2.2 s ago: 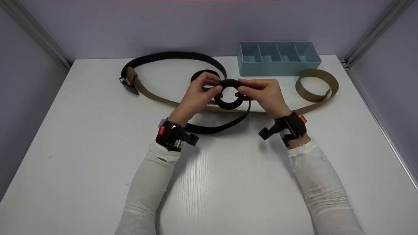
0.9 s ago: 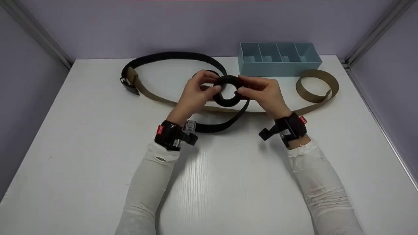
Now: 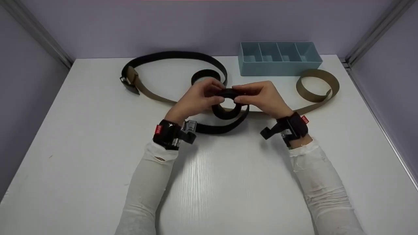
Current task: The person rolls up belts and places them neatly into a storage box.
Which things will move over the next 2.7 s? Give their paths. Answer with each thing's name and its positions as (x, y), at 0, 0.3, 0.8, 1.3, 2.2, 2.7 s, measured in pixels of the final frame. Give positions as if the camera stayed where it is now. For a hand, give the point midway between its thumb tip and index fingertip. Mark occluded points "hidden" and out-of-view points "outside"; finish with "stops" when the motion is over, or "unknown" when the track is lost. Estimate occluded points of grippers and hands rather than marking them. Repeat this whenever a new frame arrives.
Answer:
left hand: (224, 95) (222, 85) (223, 92) (225, 98) (223, 91) (225, 98)
right hand: (234, 93) (237, 85) (236, 90) (233, 97) (238, 89) (233, 97)

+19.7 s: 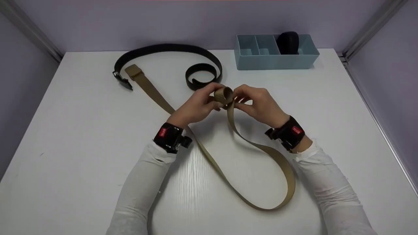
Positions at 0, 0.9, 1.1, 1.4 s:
tan canvas belt: (231, 112) (227, 121) (227, 126) (212, 136)
left hand: (224, 97) (231, 97) (230, 106) (217, 95)
right hand: (230, 101) (239, 90) (240, 92) (237, 96)

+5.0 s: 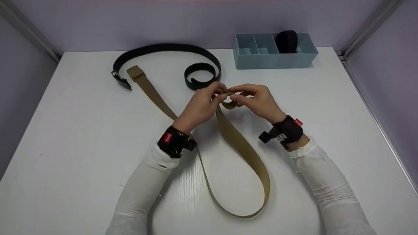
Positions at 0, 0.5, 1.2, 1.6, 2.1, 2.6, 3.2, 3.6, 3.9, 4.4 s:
left hand: (226, 93) (224, 87) (223, 92) (222, 90) (224, 90) (221, 88) (223, 88) (220, 87) (224, 89) (222, 85)
right hand: (230, 94) (235, 86) (232, 89) (233, 89) (232, 90) (233, 87) (233, 88) (234, 86) (230, 90) (236, 83)

